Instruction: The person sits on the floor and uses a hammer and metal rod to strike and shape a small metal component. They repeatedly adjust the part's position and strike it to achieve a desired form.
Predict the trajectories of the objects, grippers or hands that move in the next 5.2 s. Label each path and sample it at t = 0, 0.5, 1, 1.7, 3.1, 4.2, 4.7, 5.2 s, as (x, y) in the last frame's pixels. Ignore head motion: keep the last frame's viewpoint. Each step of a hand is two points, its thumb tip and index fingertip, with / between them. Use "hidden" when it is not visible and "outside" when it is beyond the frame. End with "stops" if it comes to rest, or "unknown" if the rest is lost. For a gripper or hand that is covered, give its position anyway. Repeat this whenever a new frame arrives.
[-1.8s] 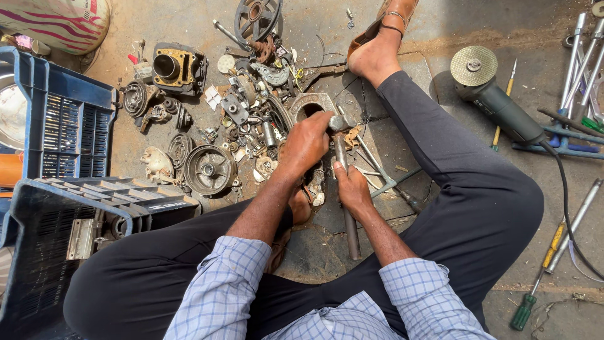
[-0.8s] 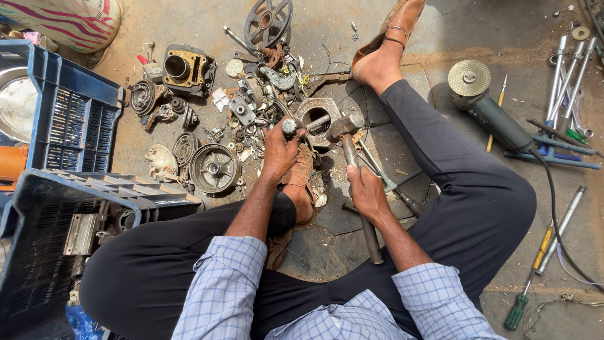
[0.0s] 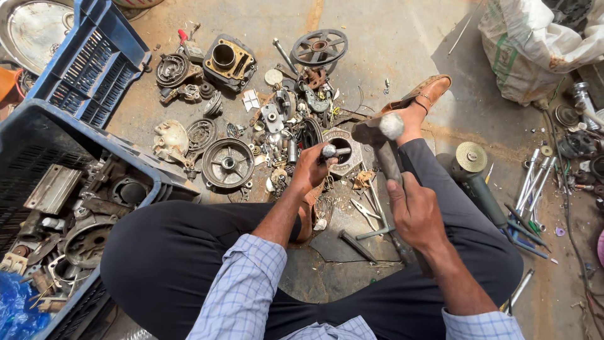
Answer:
sledge hammer with metal handle: (393, 178) (405, 206) (406, 215) (394, 197) (403, 200) (396, 218) (393, 195) (371, 161)
steel chisel rod: (327, 153) (328, 139) (329, 143) (334, 143) (327, 137) (324, 142) (326, 142) (335, 144)
left hand: (337, 159)/(334, 145) (338, 146)/(338, 140) (338, 149)/(339, 143) (338, 152)/(338, 135) (336, 144)/(337, 133) (326, 150)/(333, 146) (333, 149)/(335, 139) (339, 152)/(339, 140)
right hand: (389, 182)/(398, 192) (400, 211)/(397, 225) (401, 218)/(393, 232) (393, 202)/(392, 211) (402, 195)/(393, 212) (397, 213)/(386, 230) (391, 196)/(389, 212) (365, 169)/(383, 171)

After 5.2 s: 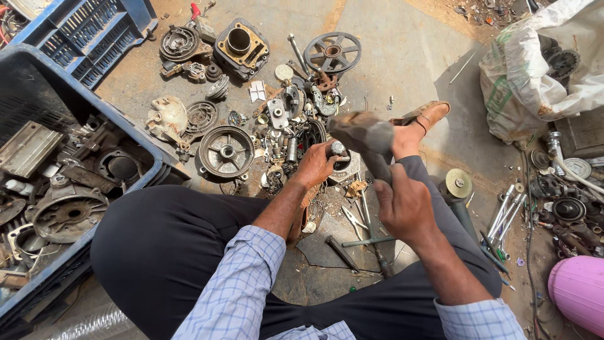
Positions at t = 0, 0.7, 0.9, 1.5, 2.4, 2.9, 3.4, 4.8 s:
sledge hammer with metal handle: (382, 175) (370, 189) (379, 197) (388, 207) (382, 183) (437, 205) (482, 203) (350, 231)
steel chisel rod: (336, 150) (331, 148) (329, 147) (333, 150) (346, 153) (348, 156) (342, 151) (336, 146)
right hand: (377, 182)/(391, 186) (365, 185)/(379, 195) (376, 196)/(384, 208) (383, 207)/(384, 222) (387, 196)/(400, 196) (405, 209)/(411, 189) (450, 223)/(441, 213) (340, 213)/(335, 224)

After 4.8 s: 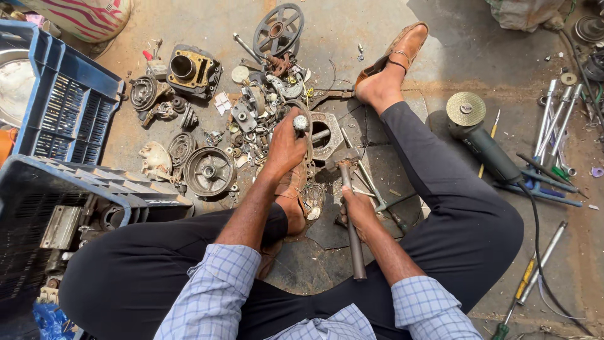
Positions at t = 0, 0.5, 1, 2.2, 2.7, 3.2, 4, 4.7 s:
sledge hammer with metal handle: (349, 206) (350, 203) (352, 204) (351, 193) (351, 193) (351, 193) (351, 193) (347, 199)
steel chisel rod: (300, 127) (259, 154) (253, 160) hidden hidden hidden (261, 132) (278, 132)
round metal plate component: (295, 110) (295, 115) (287, 131) (281, 134) (283, 135) (285, 135) (282, 127) (279, 118)
left hand: (304, 134)/(302, 118) (311, 128)/(290, 101) (290, 136)/(272, 107) (285, 141)/(266, 111) (285, 142)/(267, 112) (290, 141)/(271, 111) (279, 125)/(262, 108) (302, 120)/(290, 125)
right hand: (342, 188)/(342, 201) (337, 196)/(346, 204) (341, 209)/(357, 208) (297, 154)/(305, 152) (299, 156)/(307, 156) (301, 136)/(306, 133) (322, 135)/(318, 127) (330, 162)/(332, 159)

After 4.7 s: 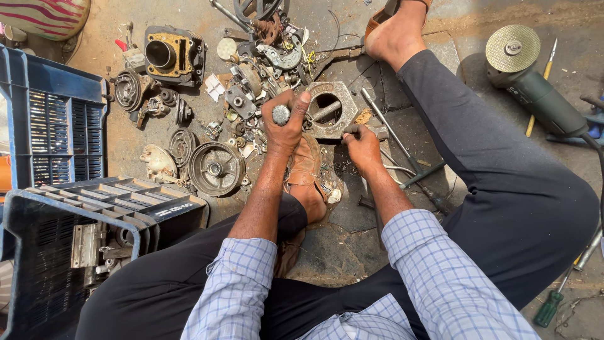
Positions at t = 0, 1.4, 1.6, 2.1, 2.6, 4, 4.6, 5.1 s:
sledge hammer with metal handle: (370, 184) (376, 177) (378, 186) (284, 247) (318, 211) (362, 192) (328, 196) (225, 183)
steel chisel rod: (280, 116) (286, 124) (292, 122) (315, 112) (314, 107) (276, 110) (272, 115) (290, 118)
left hand: (306, 98)/(294, 104) (303, 110)/(303, 115) (309, 106)/(304, 102) (324, 101)/(320, 95) (325, 100)/(321, 91) (293, 94)/(296, 96) (289, 94)/(298, 106) (299, 95)/(302, 101)
right hand: (345, 135)/(346, 131) (369, 169)/(381, 166) (378, 181)/(388, 172) (343, 197)/(354, 172) (363, 184)/(378, 165) (385, 167)/(383, 184) (357, 166)/(369, 180) (291, 136)/(320, 122)

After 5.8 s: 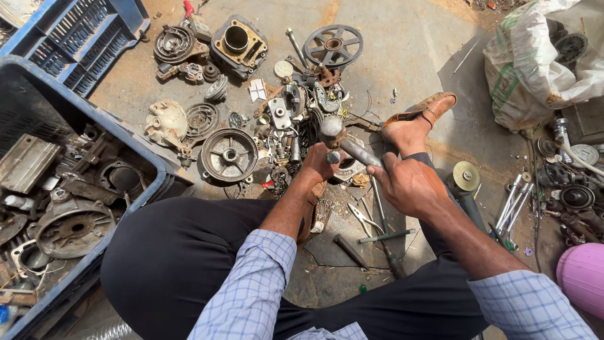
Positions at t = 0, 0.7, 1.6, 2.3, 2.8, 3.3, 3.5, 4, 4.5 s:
sledge hammer with metal handle: (373, 163) (367, 138) (354, 123) (365, 130) (318, 133) (383, 191) (383, 213) (353, 249) (338, 246)
steel chisel rod: (332, 158) (314, 134) (312, 136) (297, 133) (291, 135) (285, 138) (285, 138) (280, 139) (342, 92)
left hand: (347, 154)/(341, 146) (335, 131)/(333, 136) (332, 129)/(330, 131) (321, 122)/(322, 131) (320, 129)/(318, 127) (308, 124)/(308, 131) (308, 127)/(308, 133) (305, 130)/(298, 135) (366, 108)/(334, 110)
right hand: (370, 168)/(391, 174) (373, 153)/(386, 152) (358, 132)/(380, 142) (376, 141)/(376, 146) (318, 143)/(331, 134) (387, 183)/(377, 198) (384, 201)/(371, 215) (336, 230)/(339, 237) (319, 224)/(320, 229)

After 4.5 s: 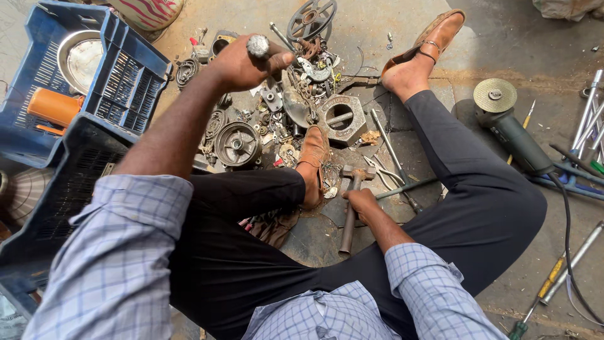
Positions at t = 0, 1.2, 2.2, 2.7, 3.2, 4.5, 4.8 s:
steel chisel rod: (258, 50) (318, 167) (402, 188) (378, 167) (380, 175) stops
round metal plate component: (296, 107) (296, 107) (303, 108) (304, 127) (307, 165) (280, 154) (279, 147)
left hand: (294, 58)/(280, 72) (328, 154)/(329, 175) (308, 123)/(312, 119) (295, 138)/(305, 129) (300, 175)/(307, 163) (283, 171)/(277, 149) (284, 169)/(277, 144)
right hand: (341, 192)/(347, 197) (322, 186)/(338, 170) (400, 203)/(413, 199) (364, 170)/(377, 161) (326, 167)/(325, 163) (298, 160)/(300, 153) (302, 149)/(302, 145)

